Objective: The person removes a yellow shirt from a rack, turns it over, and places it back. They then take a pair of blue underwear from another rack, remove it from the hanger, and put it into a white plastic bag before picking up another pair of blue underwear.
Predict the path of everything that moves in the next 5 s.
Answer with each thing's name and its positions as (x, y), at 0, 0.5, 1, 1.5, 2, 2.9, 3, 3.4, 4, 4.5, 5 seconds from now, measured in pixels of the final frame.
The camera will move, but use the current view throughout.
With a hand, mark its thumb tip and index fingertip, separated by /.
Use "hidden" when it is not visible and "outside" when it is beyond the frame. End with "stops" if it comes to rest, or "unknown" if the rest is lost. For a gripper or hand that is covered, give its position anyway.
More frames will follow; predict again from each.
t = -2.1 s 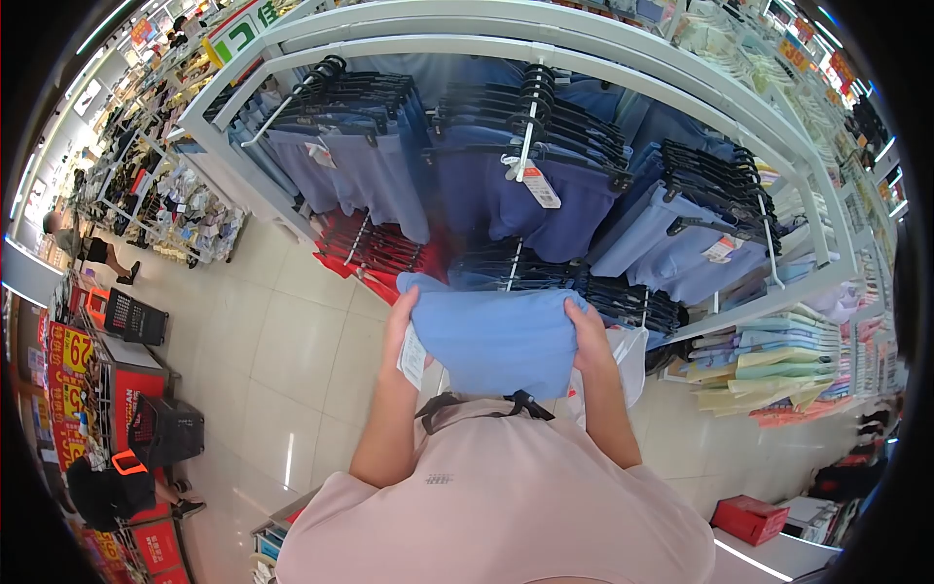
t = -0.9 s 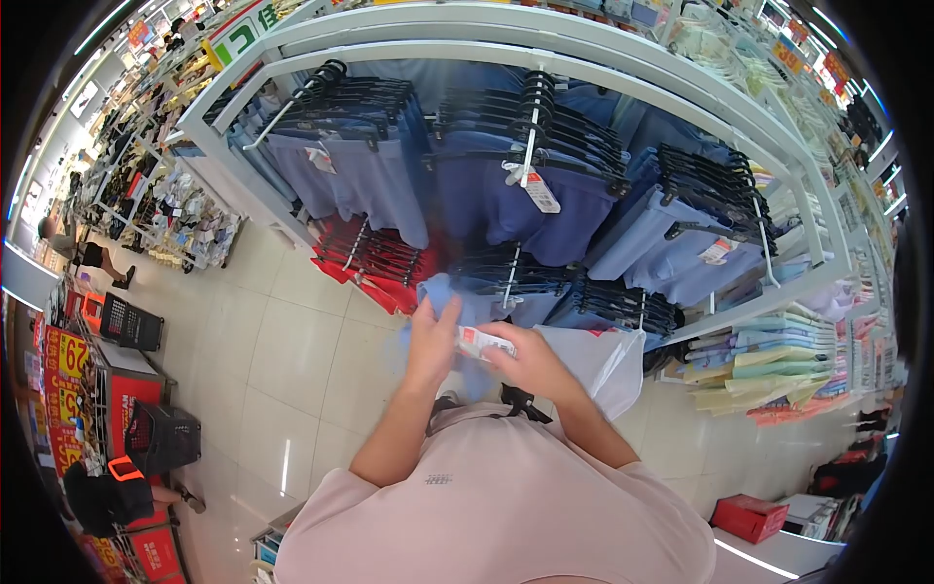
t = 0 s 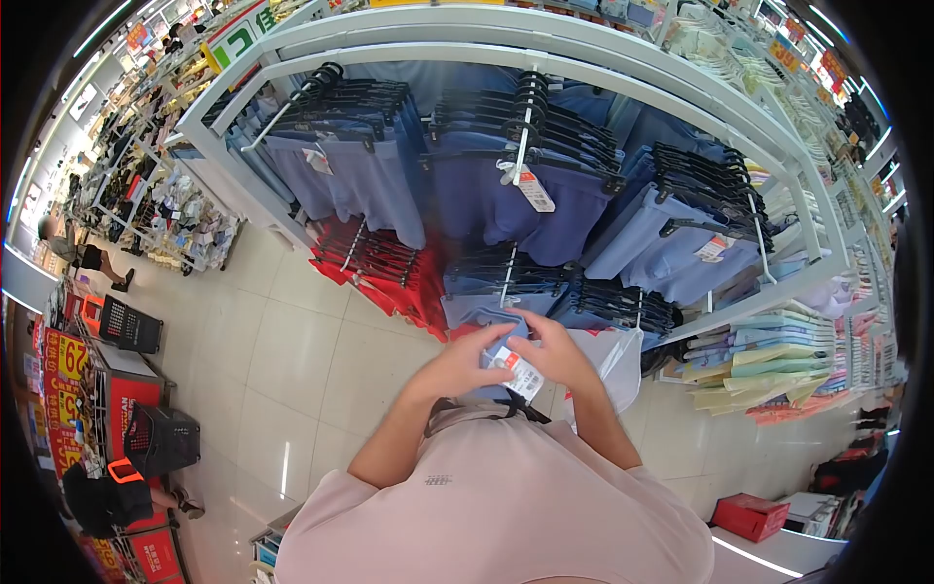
light blue underwear: (499, 359) (497, 370) (512, 358) (506, 368) (503, 363) (500, 358) (509, 355) (548, 327) (556, 340) (664, 405) (616, 391)
white plastic bag: (609, 365) (609, 365) (609, 365) (609, 365) (609, 365) (609, 365) (609, 365) (609, 365) (609, 365) (667, 367) (646, 363)
left hand: (510, 375)/(511, 330) (507, 384)/(514, 336) (499, 374)/(503, 352) (504, 386)/(500, 368) (485, 365)/(484, 348) (496, 356)/(500, 340) (498, 355)/(508, 339) (490, 348)/(492, 333) (556, 349)/(557, 346) (613, 382)/(595, 372) (583, 381)/(573, 382)
right hand: (512, 342)/(509, 313) (510, 346)/(507, 344) (530, 326)/(525, 324) (505, 373)/(500, 351) (510, 367)/(511, 358) (510, 362)/(511, 343) (517, 352)/(517, 338) (602, 301)/(593, 289) (561, 336)/(557, 317) (667, 393)/(660, 385) (621, 380)/(621, 377)

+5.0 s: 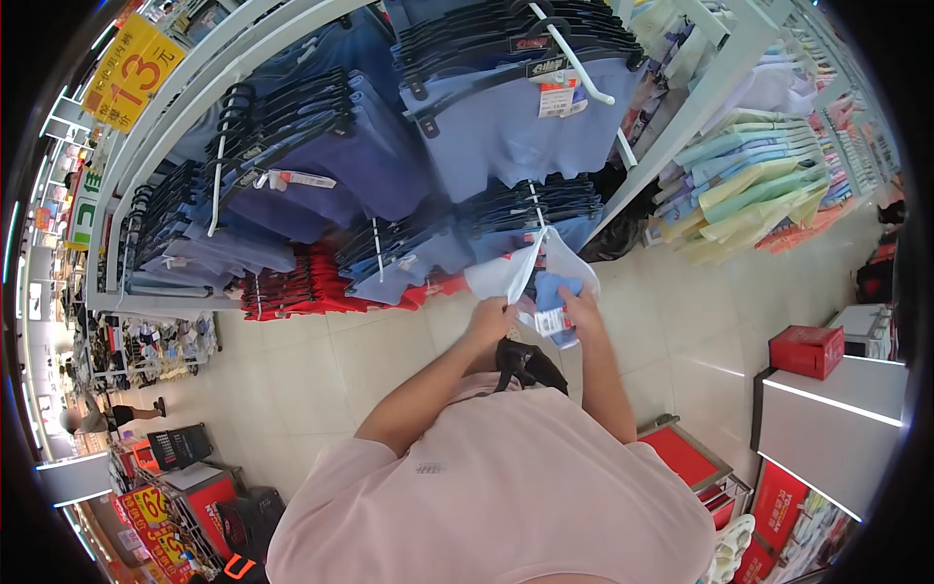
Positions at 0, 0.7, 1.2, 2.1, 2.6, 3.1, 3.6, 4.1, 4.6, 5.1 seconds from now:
light blue underwear: (555, 304) (534, 279) hidden hidden hidden hidden hidden hidden hidden hidden
light blue underwear: (409, 270) (409, 270) (409, 270) (418, 266) (420, 300) (411, 352) (393, 335) (319, 355) (388, 396) (364, 386)
black clip hanger: (404, 254) (404, 254) (404, 254) (395, 256) (401, 285) (376, 332) (349, 315) (340, 340) (350, 408) (320, 381)
white plastic bag: (533, 280) (538, 293) (526, 293) (515, 290) stops
left hand: (514, 308)/(508, 311) (491, 305)/(491, 313) (466, 318)/(463, 324) (360, 293)/(348, 279) (370, 310)/(371, 311) (318, 355)/(320, 356) (277, 326)/(289, 328) (289, 352)/(295, 346) (329, 404)/(327, 368) (318, 385)/(323, 378)
right hand: (560, 288)/(562, 282) (595, 286)/(600, 281) (562, 260)/(565, 260) (409, 339)/(414, 328) (431, 357)/(440, 346) (433, 338)/(438, 332) (419, 332)/(414, 339) (406, 346)/(417, 333) (320, 396)/(325, 390) (317, 392)/(320, 381)

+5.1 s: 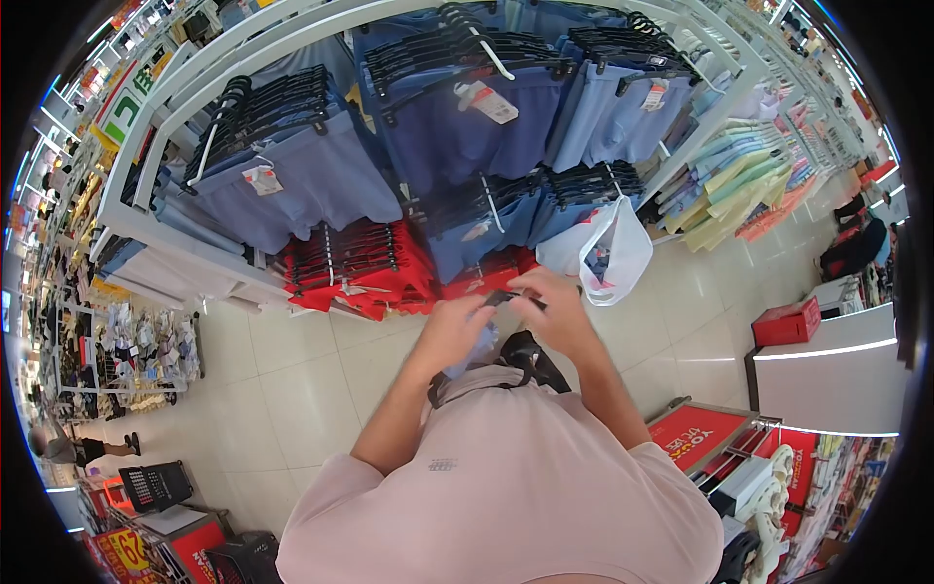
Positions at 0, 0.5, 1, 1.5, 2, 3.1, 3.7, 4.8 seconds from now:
light blue underwear: (476, 347) (454, 326) (446, 310) (458, 287) (461, 284) (432, 317) (444, 329) (417, 322)
black clip hanger: (506, 296) (500, 276) (494, 246) (479, 221) (479, 217) (470, 221) stops
left hand: (489, 310)/(487, 307) (447, 285)/(448, 283) (442, 272)/(440, 272) (452, 255)/(449, 255) (454, 253)/(452, 254) (409, 295)/(398, 284) (464, 324)/(462, 309) (384, 280)/(402, 269)
right hand: (517, 300)/(517, 290) (535, 290)/(537, 292) (530, 232)/(536, 235) (506, 219)/(509, 219) (508, 213)/(510, 204) (457, 289)/(468, 296) (456, 280)/(460, 289) (453, 298)/(454, 312)

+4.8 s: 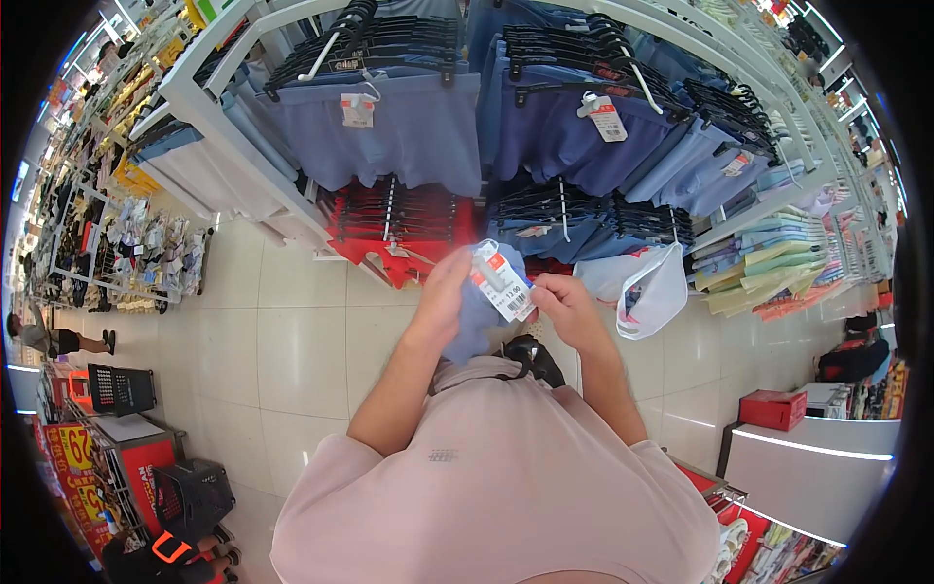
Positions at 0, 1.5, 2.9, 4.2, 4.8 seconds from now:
light blue underwear: (482, 304) (483, 304) (532, 293) (536, 281) (546, 296)
left hand: (465, 252)/(483, 247) (478, 251)/(489, 252) (493, 308)/(478, 298) (464, 296)/(455, 283) (525, 302)/(528, 298)
right hand: (531, 291)/(526, 305) (546, 267)/(530, 271) (572, 261)/(576, 263) (599, 237)/(602, 246) (563, 242)/(566, 241)

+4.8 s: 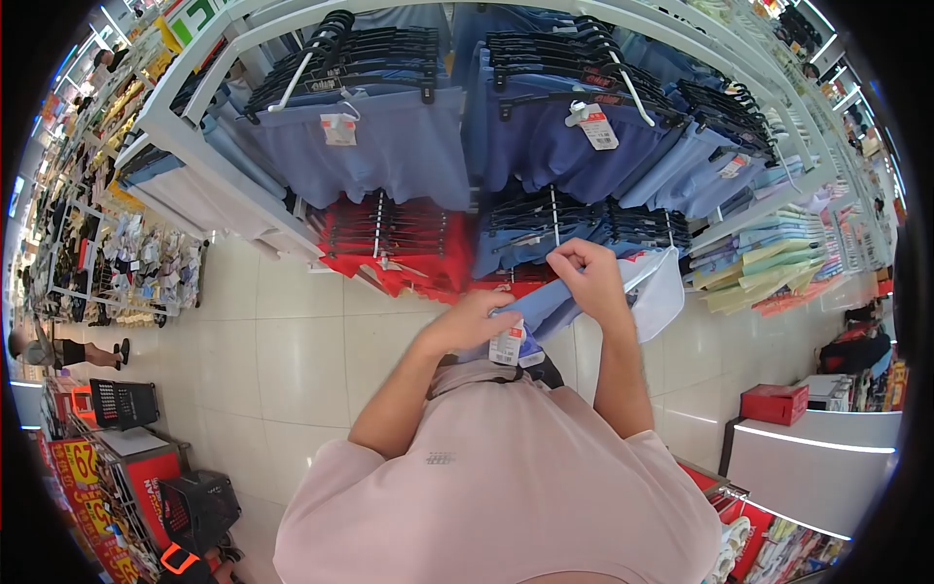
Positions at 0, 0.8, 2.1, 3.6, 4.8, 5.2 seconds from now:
light blue underwear: (537, 314) (491, 319) (507, 300) (507, 303) (529, 295) (522, 289)
left hand: (516, 321)/(519, 315) (514, 326)/(513, 296) (506, 320)/(500, 294) (505, 310)/(508, 290) (479, 328)/(488, 319) (455, 308)/(471, 296)
right hand: (553, 260)/(556, 258) (515, 304)/(508, 286) (525, 285)/(516, 274) (517, 317)/(508, 305) (613, 239)/(603, 230) (608, 234)/(596, 234)

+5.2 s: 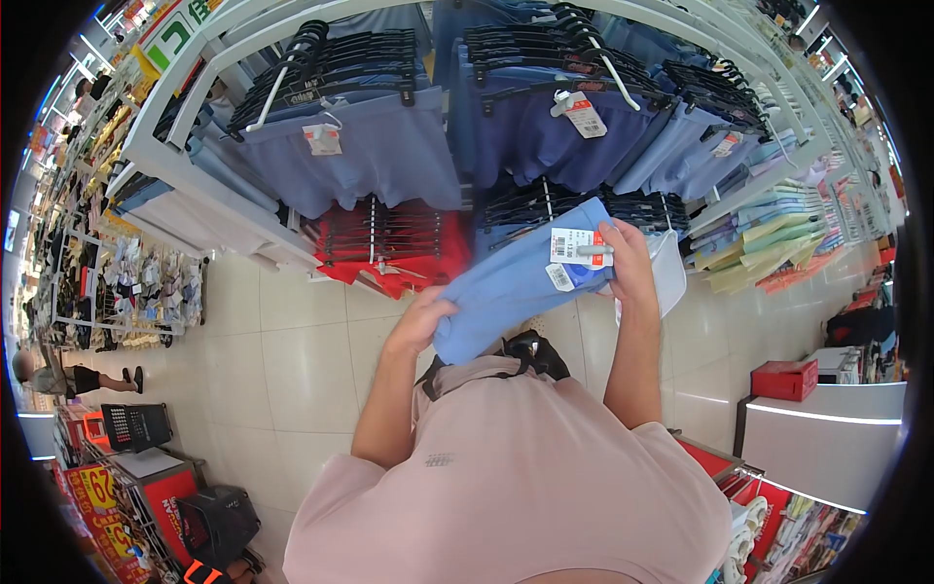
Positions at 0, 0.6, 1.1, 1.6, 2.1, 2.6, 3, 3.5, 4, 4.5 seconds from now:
light blue underwear: (520, 285) (494, 275) (517, 291) (619, 312) (640, 307) (633, 290) hidden hidden hidden hidden
white plastic bag: (664, 274) (664, 274) (664, 274) (664, 274) (645, 277) (627, 280) (634, 275) (643, 276) (627, 280) (627, 280)
left hand: (454, 309)/(469, 296) (458, 269)/(472, 257) (507, 276)/(513, 262) (597, 277)/(596, 278) (618, 300)/(606, 308) (625, 305)/(619, 318) (625, 309)/(622, 323) (563, 320)/(564, 335) (420, 378)/(430, 384) (360, 374)/(372, 376)
right hand: (602, 224)/(590, 224) (513, 269)/(509, 261) (522, 285)/(524, 257) (638, 306)/(631, 294) (660, 295)/(650, 293) (654, 276)/(648, 278) (654, 286)/(657, 297) (622, 266)/(629, 280) (449, 348)/(450, 357) (425, 295)/(418, 283)

